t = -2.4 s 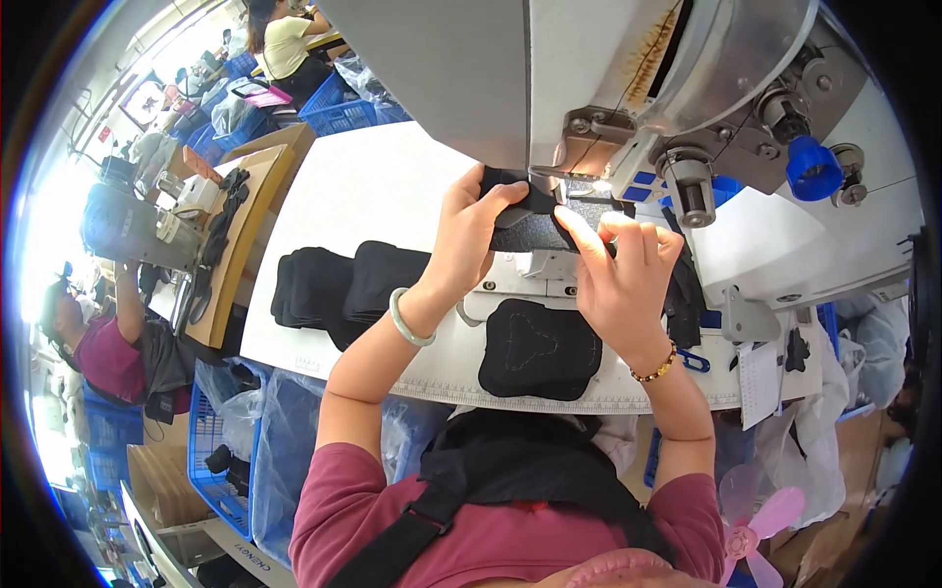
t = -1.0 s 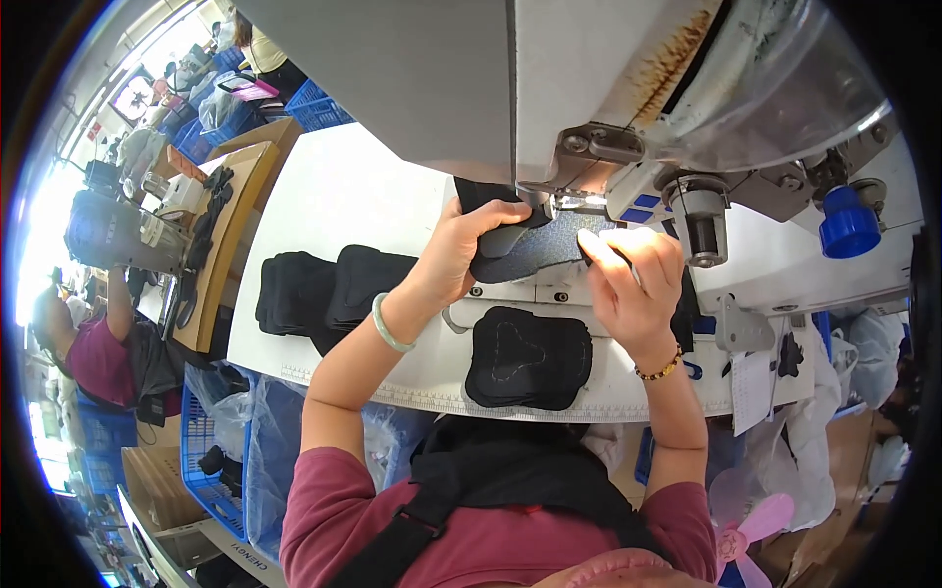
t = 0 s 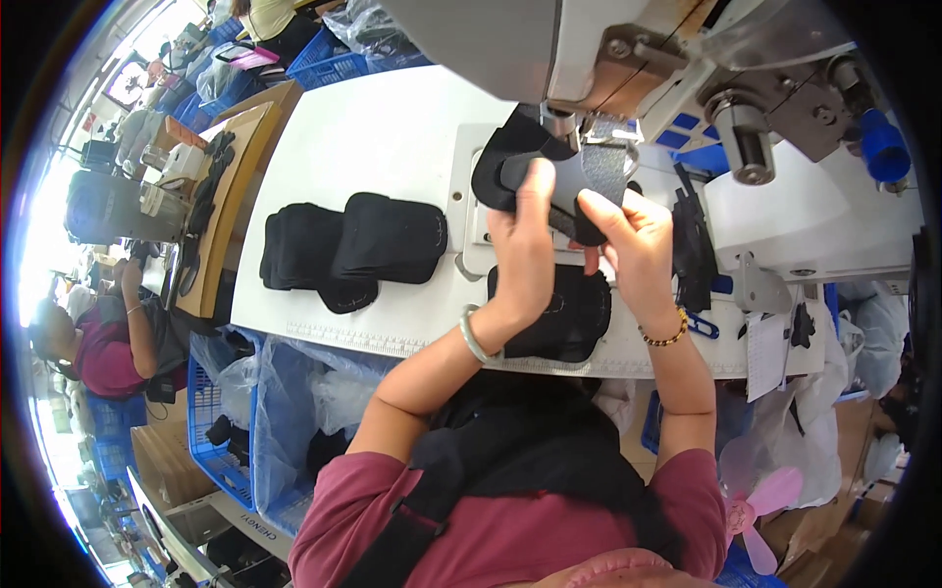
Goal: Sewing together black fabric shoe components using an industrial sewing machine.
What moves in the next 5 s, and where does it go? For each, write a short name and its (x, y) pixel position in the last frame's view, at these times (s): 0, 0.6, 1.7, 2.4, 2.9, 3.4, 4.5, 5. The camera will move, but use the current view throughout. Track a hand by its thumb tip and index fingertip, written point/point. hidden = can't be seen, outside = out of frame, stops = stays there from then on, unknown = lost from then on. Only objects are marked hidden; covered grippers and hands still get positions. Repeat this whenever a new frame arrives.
black fabric shoe panel with patch: (556, 176) (565, 178) (563, 171) (572, 168) (575, 162) (557, 166) (514, 179) (515, 182)
left hand: (532, 176)/(535, 169) (546, 202)/(576, 186) (539, 183)/(561, 166) (533, 165)/(551, 155) (534, 179)/(553, 166) (518, 180)/(545, 150) (546, 217)/(567, 180) (550, 230)/(574, 195)
right hand: (583, 200)/(579, 222) (630, 208)/(632, 193) (601, 208)/(590, 188) (572, 212)/(576, 186) (596, 200)/(594, 183) (606, 185)/(607, 163) (592, 233)/(600, 222) (614, 239)/(609, 225)

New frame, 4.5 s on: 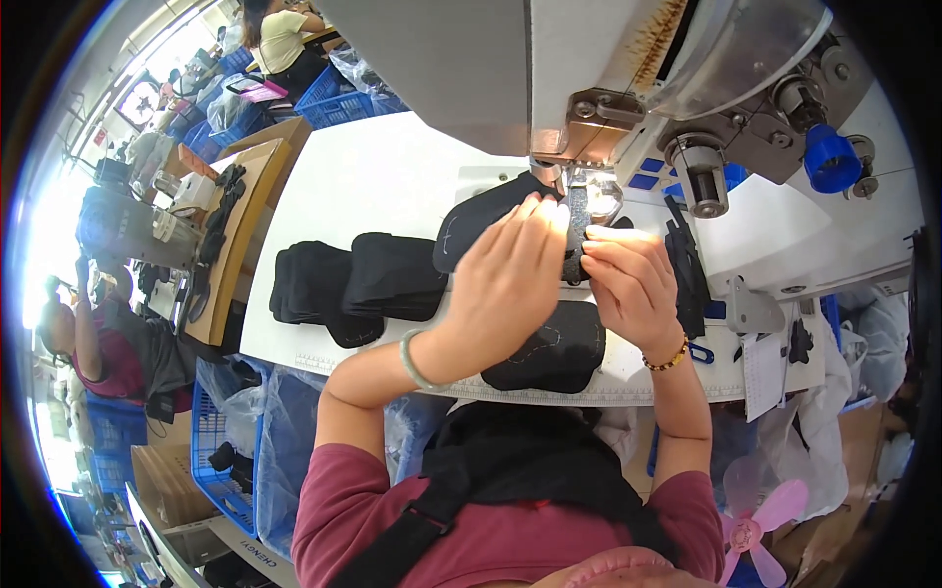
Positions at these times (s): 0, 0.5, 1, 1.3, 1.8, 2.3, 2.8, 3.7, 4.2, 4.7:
black fabric shoe panel with patch: (508, 220) (508, 225) (511, 190) (551, 205) (517, 197) (518, 221) (536, 236) (569, 246) (558, 235) (554, 223)
left hand: (538, 255)/(556, 220) (542, 268)/(563, 234) (520, 229)/(545, 208) (509, 202)/(523, 188) (506, 159)/(524, 150) (518, 178)/(542, 173) (527, 211)/(533, 201) (571, 245)/(572, 234) (545, 208)/(544, 193) (527, 181)/(538, 179)
right hand: (582, 268)/(587, 258) (603, 272)/(596, 260) (588, 253)/(578, 235) (583, 233)/(580, 214) (585, 237)/(579, 222) (561, 253)/(542, 229) (576, 268)/(563, 250) (619, 256)/(628, 233) (617, 261)/(610, 246) (607, 251)/(599, 227)

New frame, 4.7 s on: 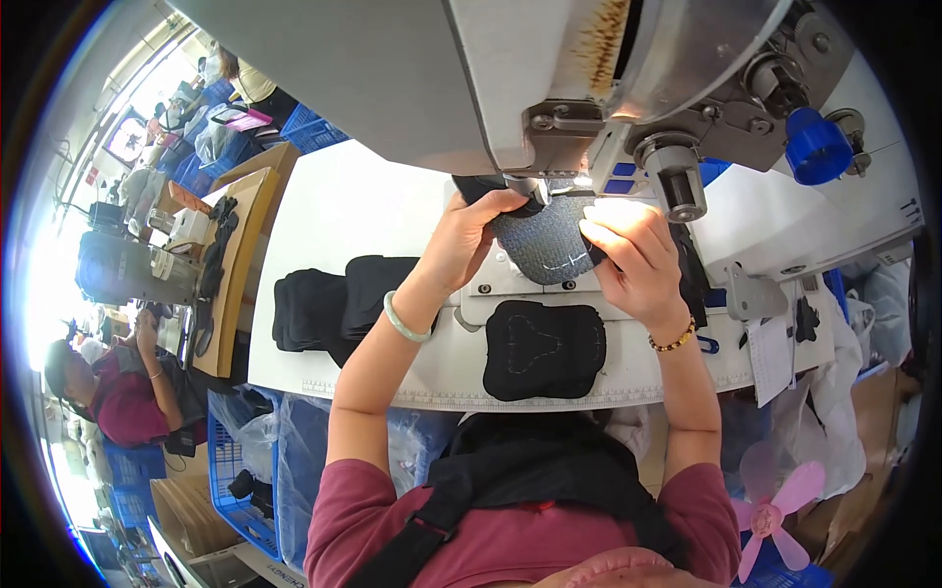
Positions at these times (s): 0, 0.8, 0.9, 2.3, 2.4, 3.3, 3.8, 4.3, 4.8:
black fabric shoe panel with patch: (540, 231) (537, 222) (538, 222) (525, 224) (526, 225) (422, 238) (391, 290) stops
black fabric shoe panel with marked outline: (545, 348) (545, 348) (545, 348) (545, 348) (545, 348) (545, 348) (544, 347) (540, 333) (545, 313)
small black three-lobed patch: hidden hidden hidden (612, 246) (612, 246) (608, 237) (608, 237) (544, 330) (542, 305)
left hand: (509, 192)/(520, 188) (506, 197)/(517, 187) (507, 197)/(518, 189) (509, 210)/(517, 204) (509, 210)/(517, 207) (394, 233)/(377, 209) (532, 351)/(494, 309) (521, 344)/(492, 297) (552, 314)/(548, 282)
right hand: (595, 253)/(584, 230) (590, 250)/(582, 234) (590, 251)/(581, 235) (651, 220)/(655, 205) (648, 231)/(651, 217) (620, 256)/(623, 247) (615, 253)/(618, 241) (566, 355)/(565, 337) (567, 336)/(561, 320)

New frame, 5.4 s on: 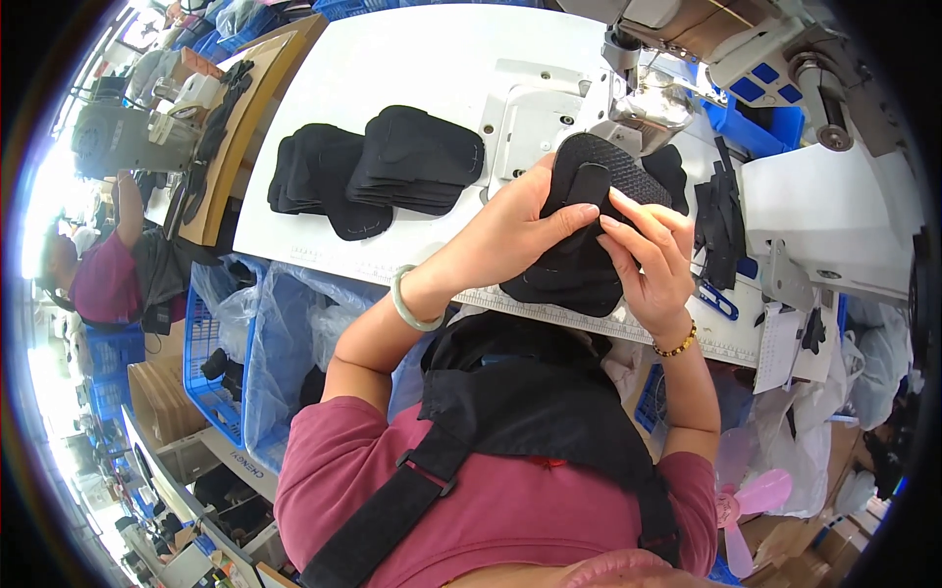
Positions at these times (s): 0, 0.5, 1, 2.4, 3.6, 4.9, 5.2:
black fabric shoe panel with marked outline: (601, 196) (616, 177) (634, 138) (617, 105) (614, 110) (637, 102) (624, 103)
small black three-lobed patch: (587, 194) (579, 172) (583, 133) (576, 92) (596, 113) (608, 88) (603, 99)
left hand: (594, 209)/(592, 176) (573, 166)/(580, 142) (572, 123)/(580, 104) (594, 81)/(605, 81) (550, 143)/(537, 118) (591, 121)/(625, 112) (580, 104)/(606, 97)
right hand: (600, 239)/(607, 218) (629, 244)/(627, 211) (649, 206)/(629, 157) (660, 165)/(645, 137) (635, 142)/(622, 159) (665, 164)/(659, 142) (641, 157)/(635, 134)

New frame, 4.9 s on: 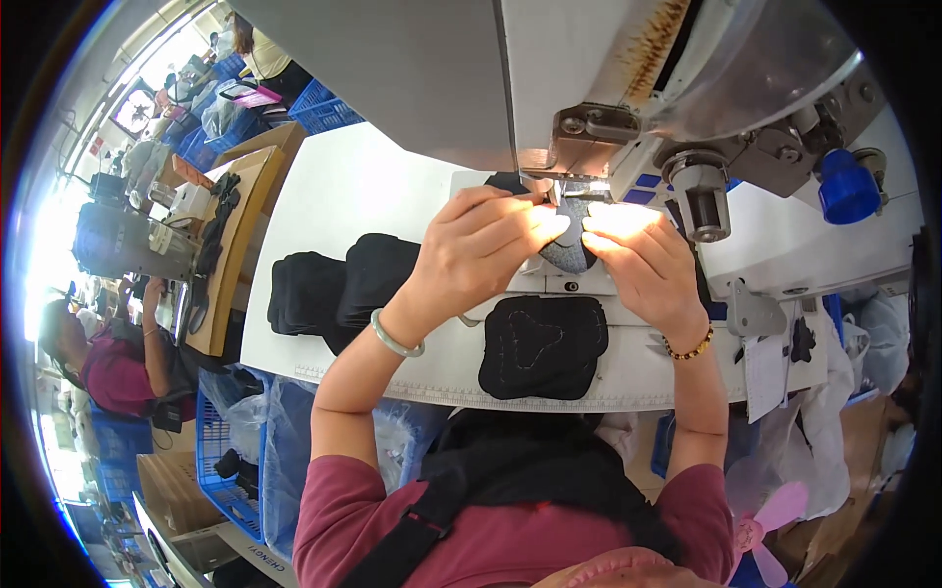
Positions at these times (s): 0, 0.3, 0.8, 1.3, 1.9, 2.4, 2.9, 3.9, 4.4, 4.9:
black fabric shoe panel with marked outline: (555, 223) (546, 226) (552, 213) (549, 211) (549, 207) (508, 227) (505, 231) (525, 205) (508, 208) (519, 235)
small black three-lobed patch: (539, 203) (537, 213) (540, 209) hidden hidden (520, 200) (523, 212) (521, 202) (520, 198) (513, 213)
left hand: (530, 235)/(555, 224) (520, 219)/(539, 210) (507, 209)/(529, 199) (517, 225)/(535, 209) (523, 242)/(529, 219) (507, 263)/(538, 227) (534, 269)/(555, 234) (514, 226)/(532, 212) (513, 165)/(511, 157) (514, 195)/(530, 182)
right hand: (603, 257)/(590, 241) (580, 257)/(568, 241) (574, 249)/(568, 232) (568, 250)/(566, 234) (581, 234)/(581, 212) (557, 285)/(559, 271) (596, 269)/(589, 258) (571, 245)/(570, 225) (577, 244)/(570, 228) (560, 267)/(547, 245)

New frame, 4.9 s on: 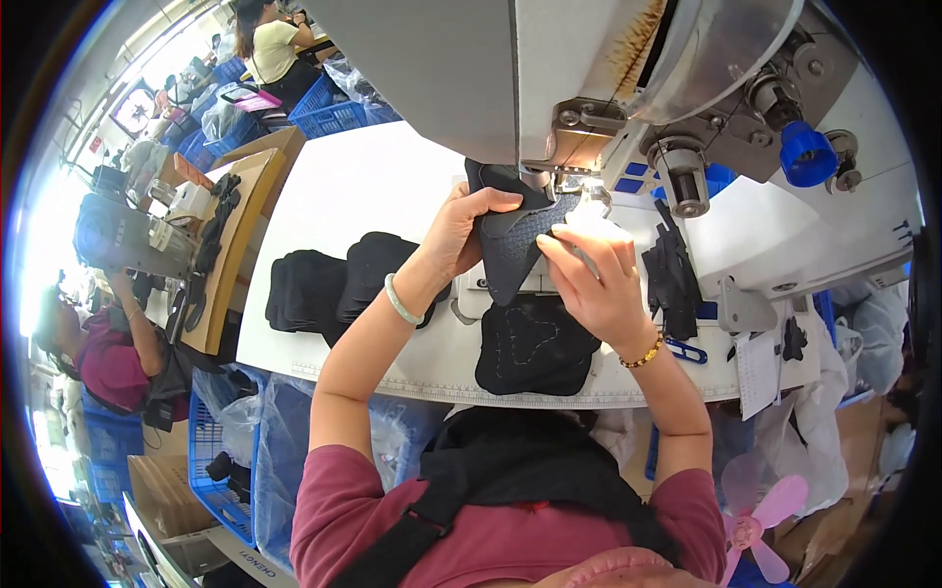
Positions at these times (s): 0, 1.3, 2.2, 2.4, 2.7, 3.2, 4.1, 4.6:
black fabric shoe panel with marked outline: (517, 232) (549, 263) (550, 241) (540, 236) (544, 229) (541, 223) stops
small black three-lobed patch: (511, 212) (534, 236) (517, 201) (518, 198) (520, 197) (513, 194) (514, 201) (510, 206)
left hand: (512, 195)/(528, 183) (536, 247)/(542, 232) (533, 206)/(534, 193) (523, 193)/(531, 184) (521, 187)/(525, 169) (514, 190)/(525, 182) (515, 201)/(534, 201) (506, 198)/(516, 201)
right hand: (555, 263)/(544, 241) (595, 279)/(594, 256) (608, 257)/(595, 234) (597, 265)/(586, 244) (599, 250)/(590, 227) (589, 260)/(579, 242) (608, 242)/(603, 229) (591, 254)/(588, 247)

